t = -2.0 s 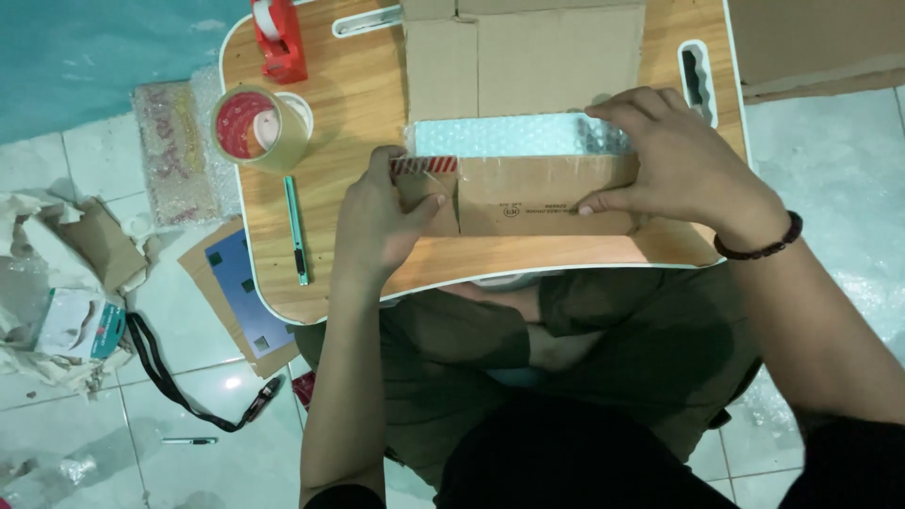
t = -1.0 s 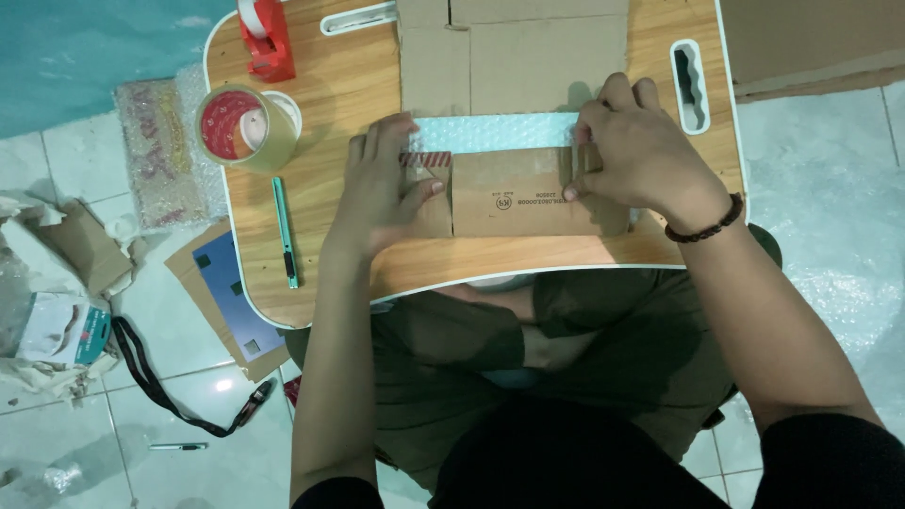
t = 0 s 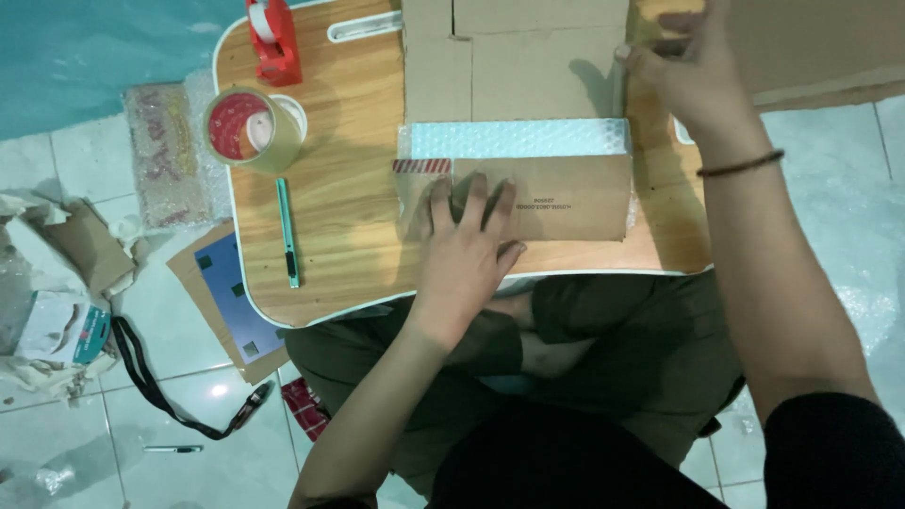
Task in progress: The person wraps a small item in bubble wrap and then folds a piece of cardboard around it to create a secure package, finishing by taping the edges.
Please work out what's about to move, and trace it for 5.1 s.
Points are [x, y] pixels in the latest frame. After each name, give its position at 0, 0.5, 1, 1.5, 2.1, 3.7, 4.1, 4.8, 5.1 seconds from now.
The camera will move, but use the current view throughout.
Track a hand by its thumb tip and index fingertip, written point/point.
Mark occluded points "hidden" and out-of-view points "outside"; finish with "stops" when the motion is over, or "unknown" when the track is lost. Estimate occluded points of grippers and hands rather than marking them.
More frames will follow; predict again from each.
brown cardboard sheet with red print: [515, 122] [515, 133] [558, 86] [565, 233] [497, 186] [521, 167] [527, 167] [528, 172] [518, 122]
light blue bubble-wrapped item: [515, 139] [515, 140] [511, 116] [503, 178] [485, 149] [516, 170] [527, 157] stops
left hand: [522, 241]/[507, 181] [518, 240]/[507, 182] [420, 201]/[379, 151] [457, 235]/[392, 152] [381, 36]/[361, 50] [467, 25]/outside [492, 348]/[481, 262] [468, 302]/[477, 264] [432, 240]/[437, 221]
right hand: [631, 52]/outside [626, 65]/[636, 10] [699, 57]/[701, 56] [530, 370]/[522, 327] [678, 424]/[649, 418] [550, 220]/[517, 137] [631, 196]/[604, 175] [637, 284]/[629, 258] [634, 208]/[645, 190]

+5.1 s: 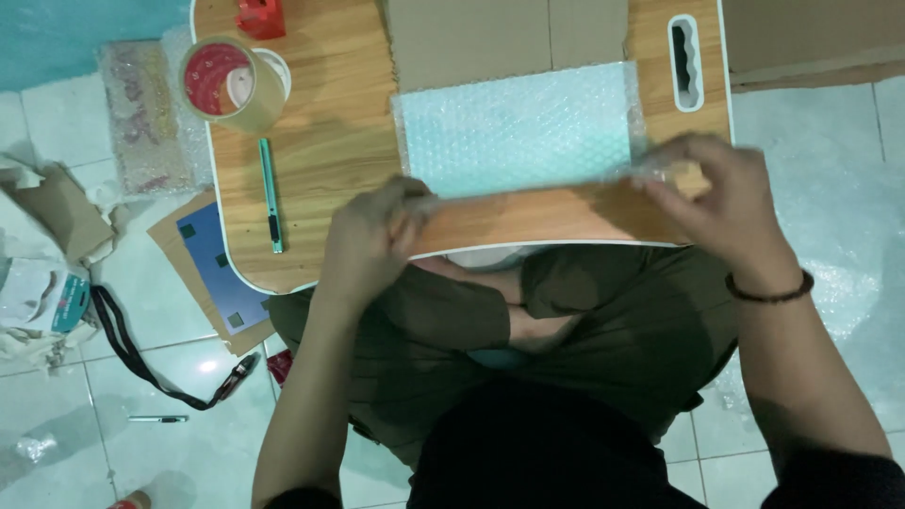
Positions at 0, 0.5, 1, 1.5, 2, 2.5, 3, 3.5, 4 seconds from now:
brown cardboard sheet with red print: [515, 92] [506, 70] [508, 59] [504, 58] [510, 75] [510, 82] [509, 80] stops
light blue bubble-wrapped item: [516, 133] [503, 79] [498, 83] [501, 83] [504, 85] [505, 77] [503, 77] [500, 84] [501, 85]
left hand: [420, 217]/[427, 198] [417, 144]/[399, 111] [428, 120]/[411, 68] [430, 114]/[409, 95] [426, 123]/[402, 68] [423, 116]/[393, 95] [417, 114]/[389, 86] [415, 119]/[377, 62] [450, 131]/[455, 81]
right hand: [633, 188]/[645, 169] [606, 104]/[615, 88] [600, 97]/[612, 91] [600, 93]/[605, 85] [608, 87]/[621, 83] [608, 80]/[617, 73] [608, 77]/[613, 74] [614, 69]/[619, 74] [608, 73]/[650, 53]

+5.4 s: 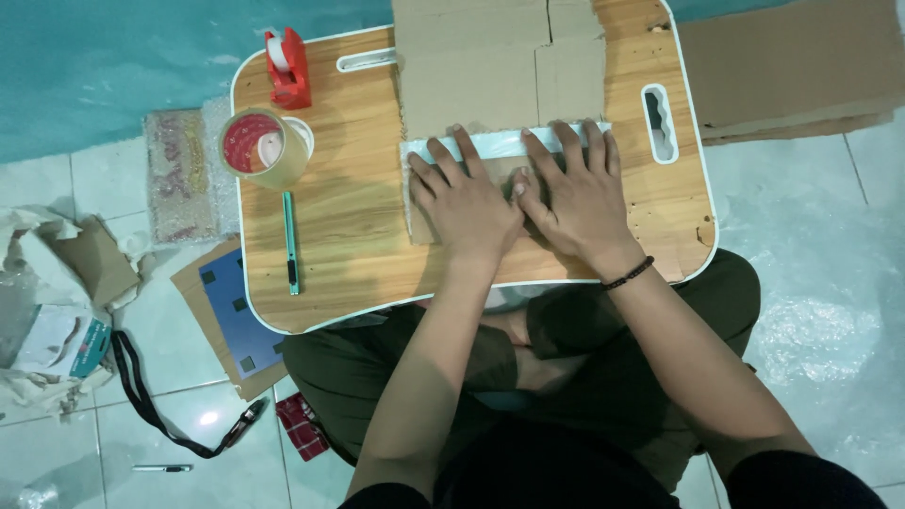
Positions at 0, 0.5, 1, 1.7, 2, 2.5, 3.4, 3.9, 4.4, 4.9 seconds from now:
brown cardboard sheet with red print: [502, 124] [497, 125] [492, 128] [490, 112] [489, 108] [507, 183] [516, 207] [490, 175] [482, 167] [482, 168]
light blue bubble-wrapped item: [505, 143] [498, 150] [496, 161] [497, 141] [493, 147] hidden hidden hidden hidden hidden
left hand: [522, 174]/[457, 131] [527, 245]/[471, 156] [498, 211]/[469, 165] [436, 153]/[397, 113] [421, 162]/[391, 119] [398, 128]/[417, 144] [409, 211]/[435, 165] [387, 179]/[411, 134] [385, 184]/[419, 150] [462, 170]/[438, 138]
right hand: [515, 186]/[523, 138] [508, 206]/[524, 151] [513, 222]/[523, 160] [547, 135]/[600, 55] [552, 139]/[601, 50] [573, 135]/[573, 117] [625, 194]/[579, 161] [575, 170]/[541, 127] [598, 173]/[534, 139] [516, 158]/[532, 142]

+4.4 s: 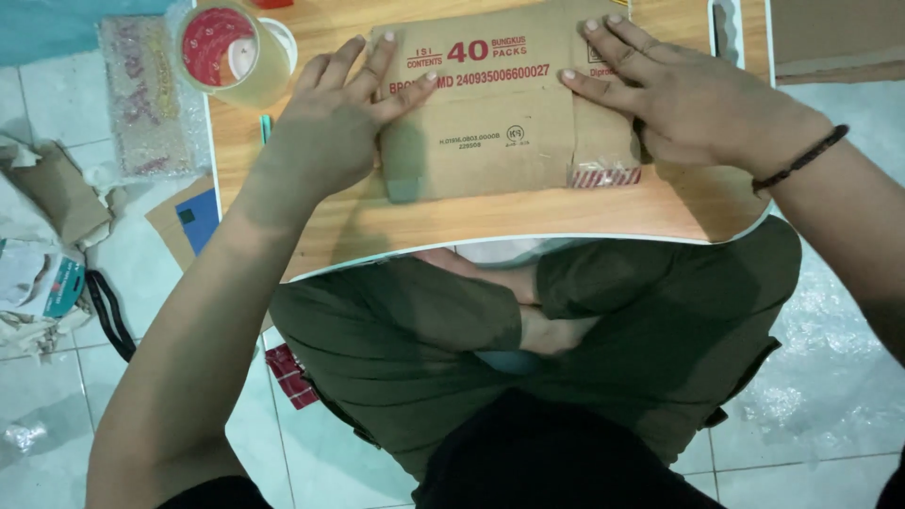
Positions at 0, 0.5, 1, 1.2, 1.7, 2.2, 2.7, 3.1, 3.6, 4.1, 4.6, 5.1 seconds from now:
brown cardboard sheet with red print: [506, 102] [507, 102] [505, 106] [504, 106] [502, 108] [499, 117] [502, 117] [505, 118] [507, 115] [520, 114] [508, 118] [505, 91]
left hand: [383, 119]/[427, 75] [481, 104]/[453, 59] [524, 135]/[494, 33] [522, 132]/[522, 55] [528, 171]/[522, 61] [533, 160]/[517, 60] [532, 160]/[517, 65] [522, 176]/[509, 67] [527, 170]/[510, 59] [524, 164]/[504, 56] [518, 167]/[499, 58] [505, 167]/[505, 42]
right hand: [650, 117]/[575, 68] [549, 92]/[573, 70] [537, 106]/[532, 37] [533, 102]/[526, 33] [539, 95]/[530, 29] [542, 96]/[554, 73] [542, 97]/[557, 83] [548, 90]/[576, 98] [551, 91]/[582, 97] [708, 273]/[693, 283] [561, 247]/[564, 244] [496, 246]/[502, 248]

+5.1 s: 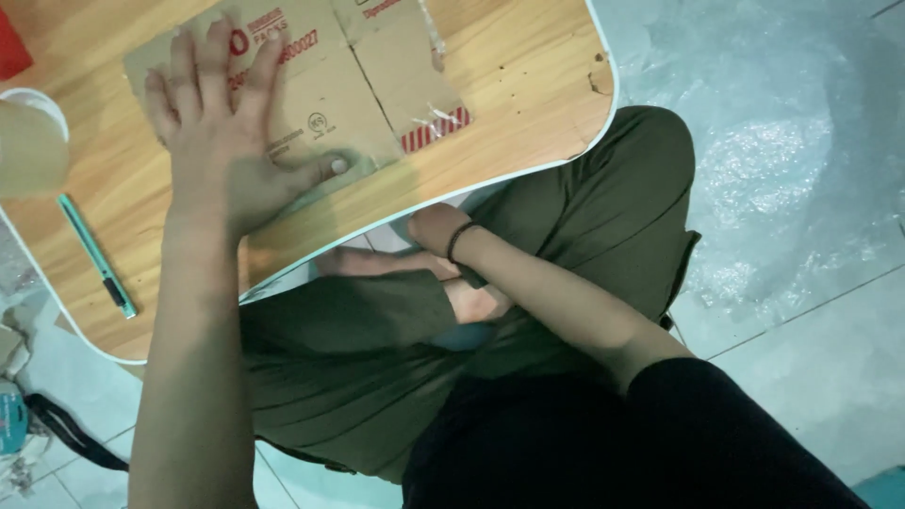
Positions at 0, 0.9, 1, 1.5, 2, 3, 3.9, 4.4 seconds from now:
brown cardboard sheet with red print: [300, 88] [310, 78] [309, 75] [289, 85] [296, 102] [304, 99] [285, 114] [314, 130]
small piece of clear tape: hidden hidden hidden hidden hidden [454, 236] [452, 157] [485, 227]
left hand: [340, 162]/[274, 38] [349, 161]/[275, 38] [347, 158]/[278, 32] [343, 156]/[260, 28] [344, 150]/[263, 55] [309, 115]/[259, 48] [336, 153]/[291, 74] [365, 182]/[329, 100]
right hand: [418, 231]/[427, 231] [427, 262]/[443, 264] [434, 266]/[433, 268] [432, 302]/[420, 291] [484, 225]/[485, 185] [457, 261]/[448, 255] [467, 167]/[458, 187] [500, 238]/[486, 255]

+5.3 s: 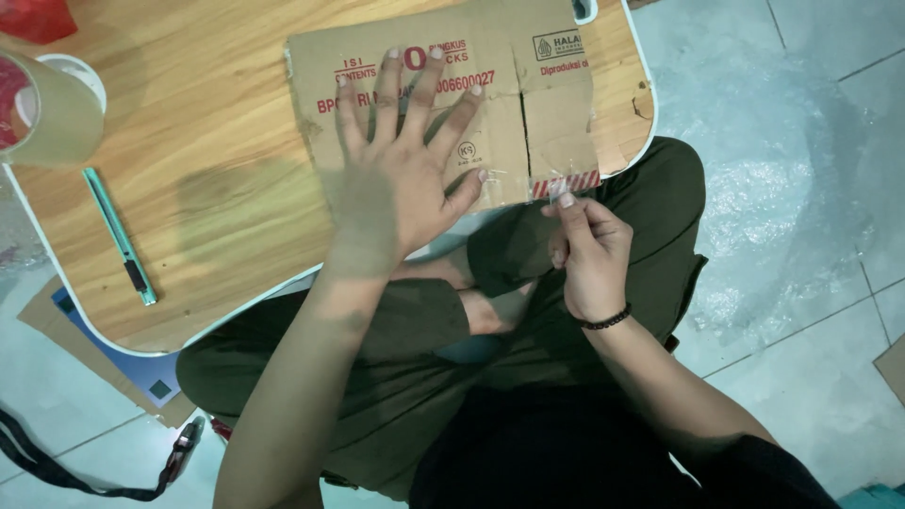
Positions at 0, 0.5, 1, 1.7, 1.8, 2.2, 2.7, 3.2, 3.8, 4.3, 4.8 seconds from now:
brown cardboard sheet with red print: [447, 116] [448, 114] [446, 115] [451, 117] [451, 114] [444, 87] [443, 83] [442, 81] [453, 79] [452, 78] [450, 94]
small piece of clear tape: [559, 189] [553, 190] [550, 188] [552, 195] [553, 194] [546, 170] [542, 170] [541, 166] [552, 164] hidden hidden
left hand: [479, 174]/[474, 86] [481, 172]/[476, 85] [481, 173]/[476, 86] [480, 176]/[476, 87] [481, 173]/[476, 86] [471, 145]/[466, 58] [470, 141]/[463, 53] [483, 150]/[463, 51] [446, 111]/[457, 44] [444, 104]/[322, 15] [444, 115]/[343, 42]
right hand: [570, 199]/[552, 215] [563, 193]/[542, 210] [545, 186]/[530, 211] [566, 192]/[544, 208] [573, 189]/[547, 211] [581, 196]/[558, 202] [600, 131]/[602, 123] [567, 119]/[602, 58] [575, 73]/[594, 71] [579, 67]/[604, 30] [579, 57]/outside

